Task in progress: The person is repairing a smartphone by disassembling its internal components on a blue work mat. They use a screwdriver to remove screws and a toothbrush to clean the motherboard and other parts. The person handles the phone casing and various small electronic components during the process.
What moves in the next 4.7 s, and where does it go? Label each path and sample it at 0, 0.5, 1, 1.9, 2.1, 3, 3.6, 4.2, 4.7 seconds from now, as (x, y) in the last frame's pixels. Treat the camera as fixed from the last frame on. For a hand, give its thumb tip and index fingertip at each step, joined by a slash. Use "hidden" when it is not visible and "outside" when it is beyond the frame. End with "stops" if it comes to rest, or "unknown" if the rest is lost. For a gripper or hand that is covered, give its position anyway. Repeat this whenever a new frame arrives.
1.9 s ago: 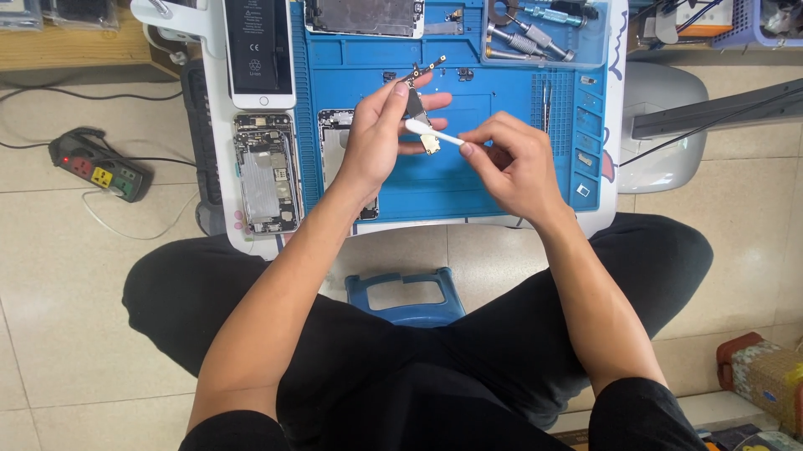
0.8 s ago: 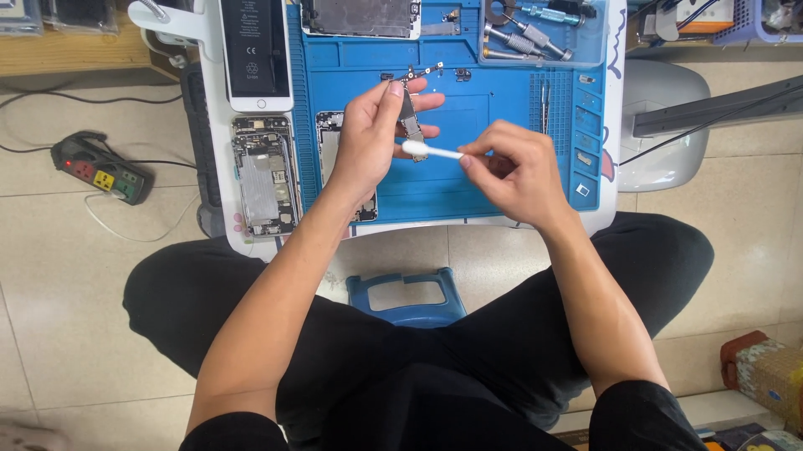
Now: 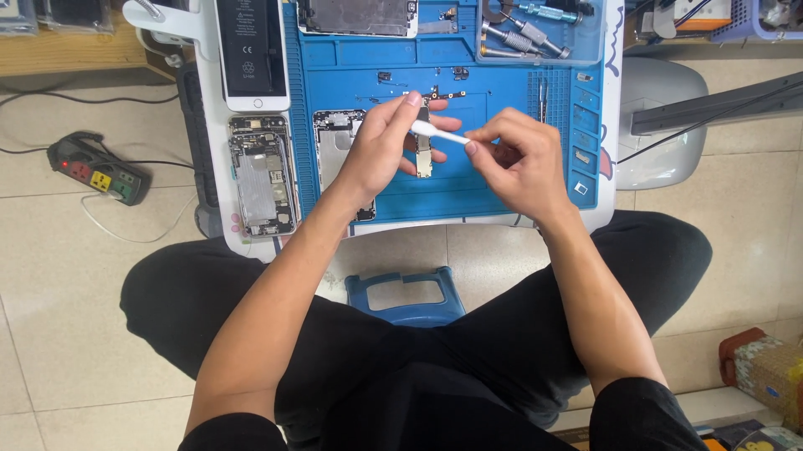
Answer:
white toothbrush: (460, 140) (469, 131) (483, 116) (489, 107) (484, 107) (461, 144) (508, 109) (490, 112) (470, 118)
phone motherboard: (423, 138) (426, 136) (428, 133) (416, 107) (418, 108) (413, 117) (455, 126) (433, 123) (425, 103)
left hand: (416, 95)/(449, 106) (450, 140)/(458, 109) (449, 141)/(461, 112) (430, 104)/(434, 88) (431, 105)/(434, 86) (400, 83)/(433, 90) (454, 137)/(431, 66) (446, 123)/(454, 116) (425, 106)/(432, 94)
right hand: (471, 135)/(467, 138) (479, 126)/(473, 127) (495, 115)/(489, 114) (496, 113)/(493, 119) (489, 116)/(485, 121) (438, 155)/(444, 139) (495, 119)/(492, 126) (493, 123)/(479, 121) (481, 127)/(463, 131)

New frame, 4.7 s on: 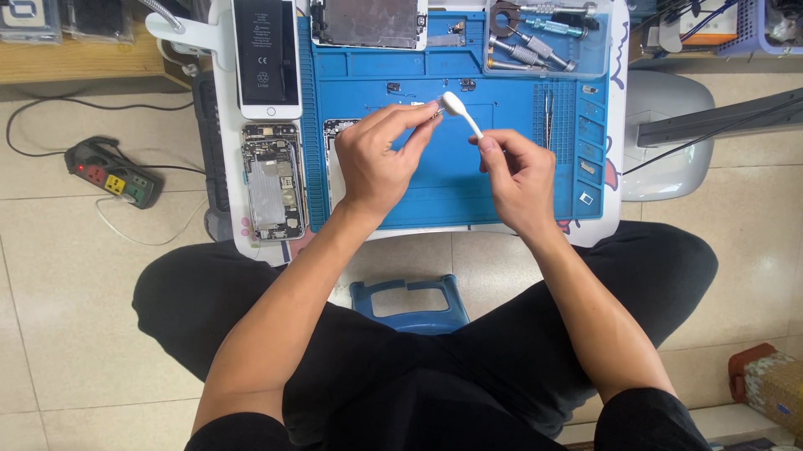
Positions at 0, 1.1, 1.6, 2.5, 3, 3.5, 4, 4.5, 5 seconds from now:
white toothbrush: (477, 130) (477, 144) (473, 163) (515, 142) (695, 143) (729, 173) (695, 186) (679, 176) (665, 169)
phone motherboard: (433, 115) (435, 121) (429, 151) (416, 164) (378, 146) (381, 152) (338, 160) (221, 213) (149, 211)
left hand: (433, 118)/(440, 107) (447, 122)/(443, 116) (426, 114)/(426, 104) (421, 135)/(428, 120) (387, 122)/(388, 95) (385, 122)/(382, 93) (348, 132)/(347, 97) (209, 193)/(199, 152) (113, 195)/(114, 167)
right hand: (487, 139)/(470, 143) (485, 148)/(470, 150) (478, 163)/(464, 172) (523, 149)/(507, 150) (685, 129)/(690, 123) (698, 183)/(697, 183) (686, 197)/(682, 194) (680, 180)/(664, 192) (666, 183)/(653, 187)

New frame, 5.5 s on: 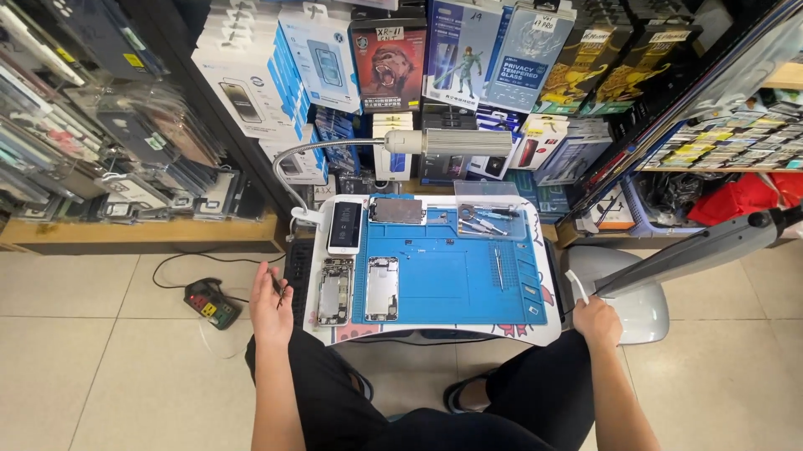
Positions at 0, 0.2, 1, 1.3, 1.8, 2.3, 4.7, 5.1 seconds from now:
white toothbrush: (582, 293) (579, 291) (586, 280) (582, 280) (587, 282) (588, 275) hidden (600, 280)
phone motherboard: (279, 287) (287, 275) (270, 258) (273, 257) (280, 256) (280, 256) (256, 272) (269, 268)
left hand: (267, 275)/(264, 265) (279, 265)/(273, 261) (276, 256)/(269, 252) (280, 256)/(275, 252) (285, 257)/(280, 251) (287, 256)/(284, 250) (234, 269)/(243, 276) (248, 260)/(266, 263)
right hand: (579, 302)/(585, 306) (576, 303)/(582, 304) (580, 288)/(586, 295) (578, 288)/(581, 296) (580, 288)/(583, 298) (575, 273)/(583, 290) (614, 263)/(610, 263) (594, 270)/(597, 270)

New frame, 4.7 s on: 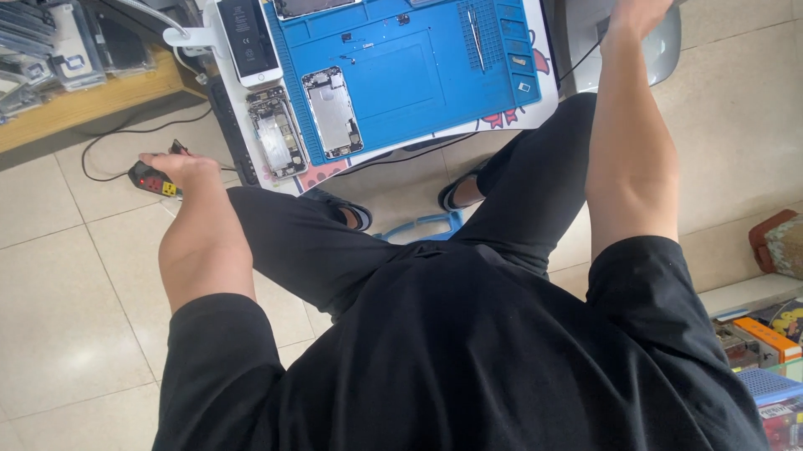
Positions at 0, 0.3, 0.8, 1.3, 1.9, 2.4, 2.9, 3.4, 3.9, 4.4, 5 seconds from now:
white toothbrush: hidden (621, 28) (587, 36) (609, 21) (628, 38) (598, 30) outside (458, 1) (414, 34) (417, 44) (449, 20)
phone motherboard: (177, 149) (186, 140) (178, 147) (187, 155) (169, 148) (165, 128) (217, 102) (369, 55) (385, 67) (377, 76) (389, 76)
left hand: (141, 156)/(166, 158) (150, 141)/(181, 134) (185, 139)/(176, 136) (193, 154)/(191, 144) (177, 145)/(168, 136) (172, 125)/(162, 116) (228, 84)/(214, 68) (374, 39)/(359, 15) (390, 45)/(381, 25) (376, 51)/(374, 39) (396, 65)/(390, 39)
right hand: outside (614, 13)/(619, 12) (592, 40)/(599, 33) (609, 17)/(614, 8) (621, 19)/(640, 61) (591, 15)/(616, 47) outside (463, 14)/(458, 2) (422, 39)/(413, 33) (424, 49)/(413, 40) (457, 21)/(448, 15)

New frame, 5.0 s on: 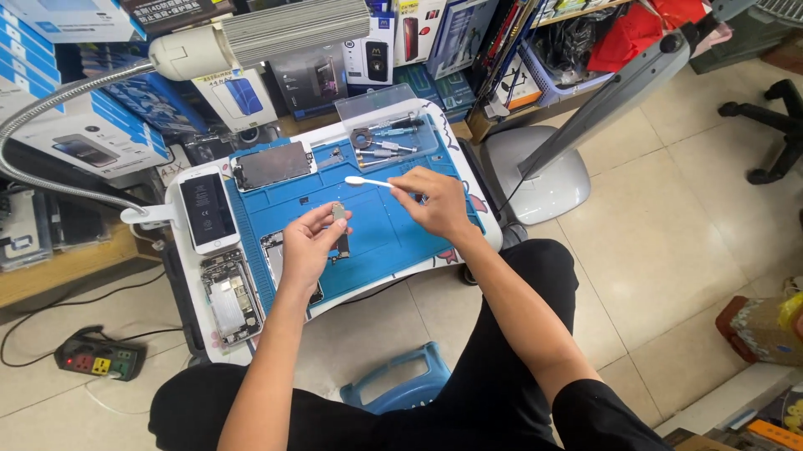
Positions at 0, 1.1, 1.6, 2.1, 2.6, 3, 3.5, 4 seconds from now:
white toothbrush: (388, 185) (383, 195) (389, 178) (374, 218) (383, 210) (400, 200) (398, 201) (548, 127)
phone motherboard: (340, 233) (318, 225) (333, 221) (329, 225) (345, 230) (352, 234) (348, 236) (338, 234)
left hand: (346, 224)/(339, 203) (327, 213)/(328, 197) (338, 211)/(329, 197) (321, 207)/(319, 197) (337, 212)/(337, 201) (347, 215)/(346, 203) (346, 214)/(345, 204) (334, 213)/(333, 205)
right hand: (395, 186)/(386, 182) (389, 200)/(383, 197) (394, 185)/(388, 183) (371, 219)/(369, 218) (381, 210)/(381, 213) (395, 202)/(398, 203) (395, 201)/(401, 205) (554, 116)/(539, 121)

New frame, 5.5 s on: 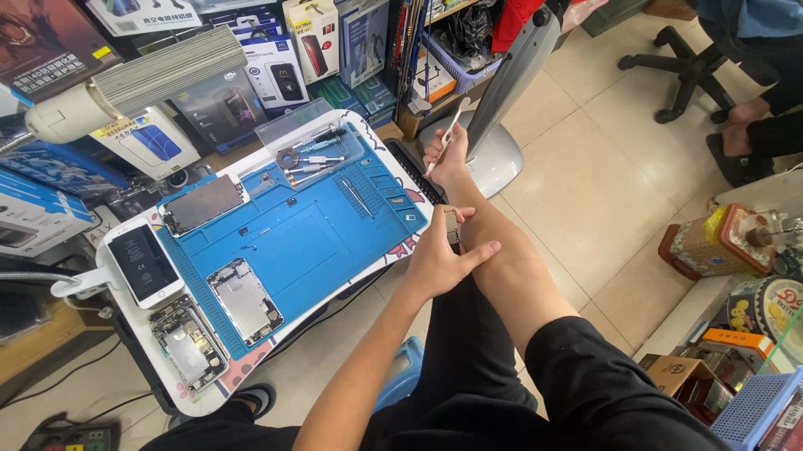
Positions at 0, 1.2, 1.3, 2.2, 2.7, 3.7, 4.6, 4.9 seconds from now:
white toothbrush: (447, 137) (453, 133) (441, 127) (306, 226) (303, 232) (299, 240) (312, 195) (385, 121)
phone motherboard: (452, 231) (430, 241) (361, 250) (279, 270) (270, 264) (277, 267) (271, 266) (262, 269)
left hand: (497, 247)/(458, 224) (468, 257)/(436, 233) (389, 250)/(373, 235) (285, 261)/(271, 248) (274, 262)/(265, 249) (281, 256)/(262, 236) (275, 259)/(259, 242) (263, 259)/(250, 247)
right hand: (454, 125)/(438, 133) (461, 120)/(444, 130) (447, 113)/(430, 127) (311, 227)/(305, 226) (308, 231)/(299, 235) (305, 240)/(296, 238) (318, 201)/(311, 203) (388, 93)/(380, 107)

